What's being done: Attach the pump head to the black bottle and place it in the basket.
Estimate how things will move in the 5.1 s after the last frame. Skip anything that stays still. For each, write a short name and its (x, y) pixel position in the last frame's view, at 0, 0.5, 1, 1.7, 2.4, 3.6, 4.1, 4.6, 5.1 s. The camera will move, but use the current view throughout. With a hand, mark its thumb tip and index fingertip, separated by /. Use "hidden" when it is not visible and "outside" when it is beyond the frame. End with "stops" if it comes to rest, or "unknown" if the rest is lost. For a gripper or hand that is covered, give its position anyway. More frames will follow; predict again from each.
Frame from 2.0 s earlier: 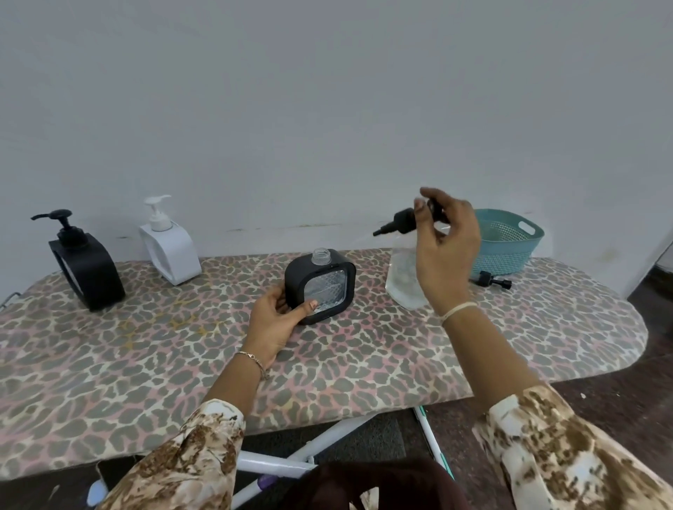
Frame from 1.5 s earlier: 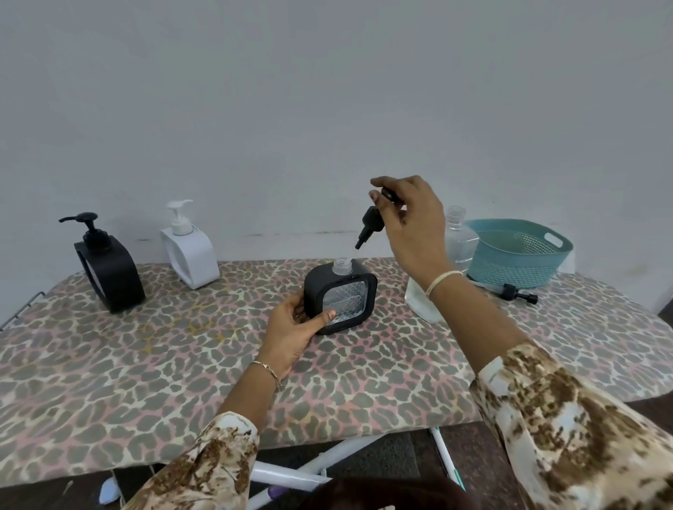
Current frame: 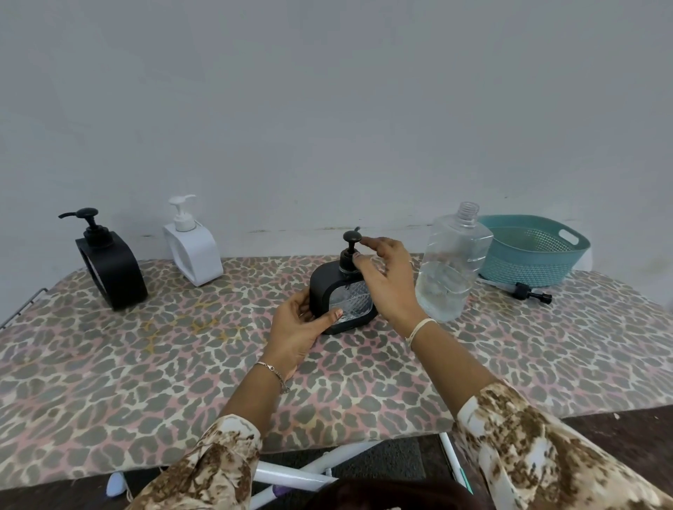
black square bottle with clear window: (343, 297) (342, 295) (342, 296) (341, 296) (342, 295) (340, 297) (341, 301) (444, 317) (579, 260)
black pump head: (350, 252) (351, 252) (353, 251) (352, 250) (352, 250) (352, 252) (350, 256) (458, 259) (589, 204)
left hand: (342, 313)/(326, 290) (341, 315)/(325, 292) (343, 314)/(323, 291) (342, 316)/(323, 292) (343, 315)/(327, 291) (344, 314)/(320, 289) (343, 318)/(320, 290) (417, 330)/(404, 294) (558, 292)/(555, 254)
right hand: (354, 254)/(354, 243) (342, 257)/(351, 249) (342, 255)/(359, 241) (343, 258)/(356, 252) (340, 259)/(347, 248) (349, 253)/(357, 251) (342, 271)/(350, 249) (449, 305)/(444, 275) (572, 244)/(572, 224)

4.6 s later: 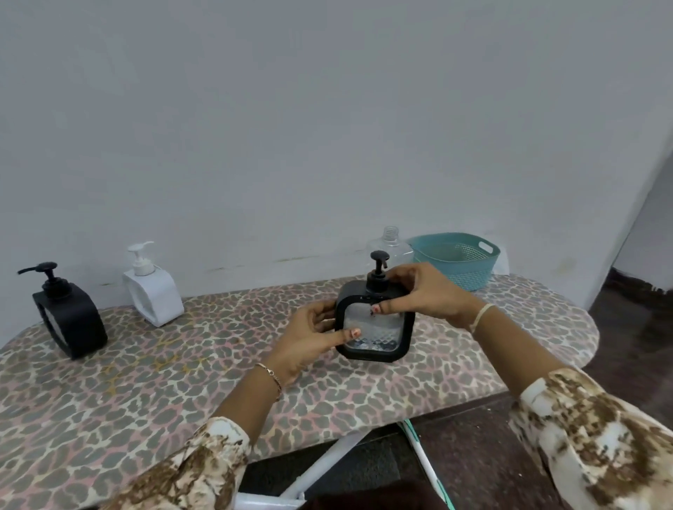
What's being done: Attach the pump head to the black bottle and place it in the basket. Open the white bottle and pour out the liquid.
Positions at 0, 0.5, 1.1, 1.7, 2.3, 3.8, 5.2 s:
black square bottle with clear window: (374, 321) (472, 265) (470, 227) (463, 251) stops
black pump head: (379, 271) (472, 220) (481, 197) (475, 230) stops
white square bottle: (157, 299) (157, 299) (157, 299) (157, 299) (157, 299) (156, 289) (275, 320)
white pump head: hidden hidden hidden hidden hidden (136, 258) (266, 280)
left hand: (355, 336)/(345, 308) (465, 290)/(458, 261) (453, 275)/(425, 244) (450, 277)/(426, 245) (469, 309)/(453, 275) (186, 291)/(139, 290) (276, 336)/(262, 299)
right hand: (376, 310)/(372, 287) (468, 251)/(469, 236) (467, 214)/(478, 208) (464, 244)/(477, 242) (462, 270)/(471, 249) (269, 342)/(270, 323) (281, 300)/(299, 280)

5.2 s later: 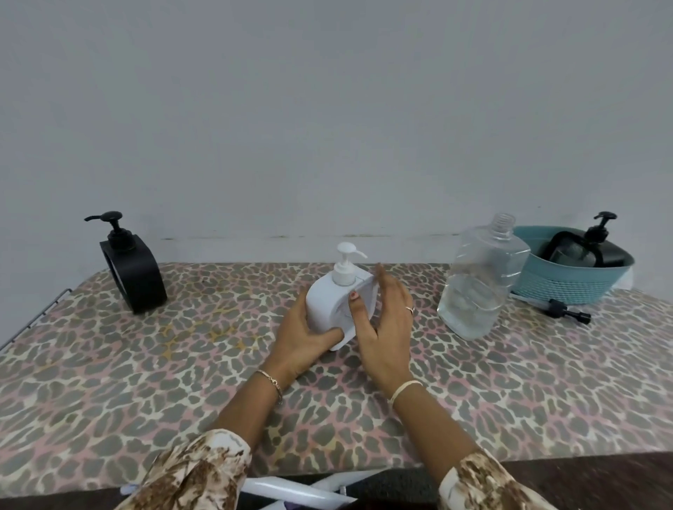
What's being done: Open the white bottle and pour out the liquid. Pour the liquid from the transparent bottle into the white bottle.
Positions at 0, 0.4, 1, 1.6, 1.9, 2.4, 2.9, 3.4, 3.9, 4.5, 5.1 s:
white square bottle: (339, 306) (338, 310) (339, 310) (339, 309) (338, 309) (339, 309) (344, 307) (348, 309) (352, 306) (356, 299) (354, 298)
white pump head: (345, 267) (346, 264) (343, 265) (345, 262) (344, 262) (345, 260) (377, 228) (437, 307) (424, 328) stops
large transparent bottle: (483, 280) (483, 280) (483, 280) (483, 280) (483, 280) (483, 280) (483, 280) (483, 280) (483, 280) (483, 280) (461, 267)
left hand: (343, 329)/(329, 282) (353, 326)/(329, 280) (348, 328)/(330, 284) (349, 326)/(330, 283) (350, 327)/(331, 284) (351, 326)/(330, 285) (351, 327)/(329, 287) (344, 330)/(331, 298) (353, 329)/(334, 304) (365, 326)/(338, 300) (364, 325)/(342, 301)
right hand: (356, 290)/(376, 266) (326, 268)/(346, 270) (340, 275)/(348, 246) (332, 275)/(350, 260) (329, 271)/(349, 257) (332, 275)/(340, 258) (360, 247)/(365, 237) (429, 311)/(440, 303) (416, 332)/(429, 320) (449, 274)/(534, 257) (438, 270)/(467, 251)

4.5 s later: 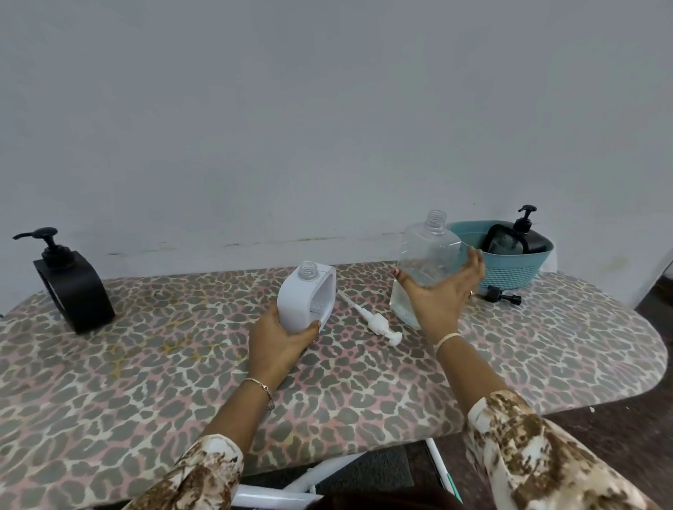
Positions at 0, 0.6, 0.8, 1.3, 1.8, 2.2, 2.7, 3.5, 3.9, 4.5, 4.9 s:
large transparent bottle: (427, 268) (402, 261) (386, 263) (375, 282) (376, 279) (376, 277) (376, 274) (379, 272) (380, 272) stops
right hand: (394, 269)/(466, 248) (384, 266)/(409, 247) (379, 275)/(393, 241) (380, 288)/(366, 252) (387, 282)/(365, 246) (388, 277)/(364, 246) (387, 274)/(365, 248) (389, 271)/(363, 245) (390, 268)/(363, 244) (387, 263)/(364, 243) (385, 262)/(362, 243)

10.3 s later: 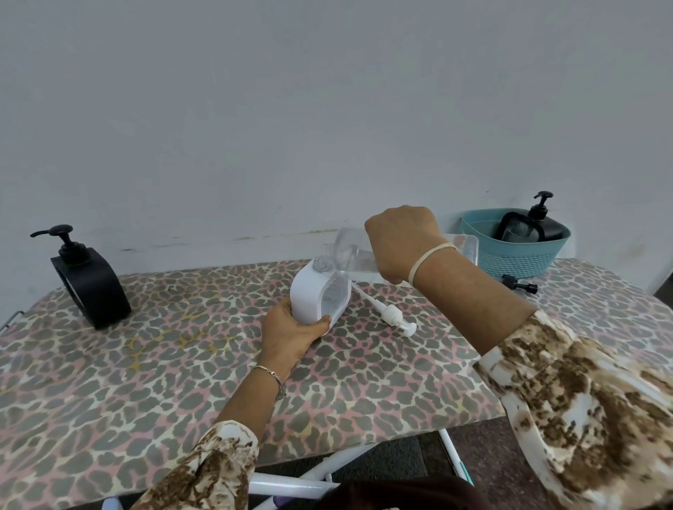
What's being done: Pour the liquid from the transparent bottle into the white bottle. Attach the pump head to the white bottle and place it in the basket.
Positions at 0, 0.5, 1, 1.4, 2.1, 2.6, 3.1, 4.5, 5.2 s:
left hand: (332, 321)/(311, 303) (332, 321)/(311, 302) (331, 321)/(311, 303) (332, 321)/(312, 304) (333, 321)/(313, 304) (333, 321)/(313, 304) (332, 320)/(311, 301) (330, 316)/(304, 286) (320, 309)/(301, 278)
right hand: (391, 245)/(379, 241) (390, 246)/(378, 237) (388, 245)/(379, 237) (387, 242)/(380, 239) (388, 243)/(381, 238) (387, 242)/(379, 238) (388, 243)/(383, 241) (385, 272)/(403, 245) (384, 274)/(422, 246)

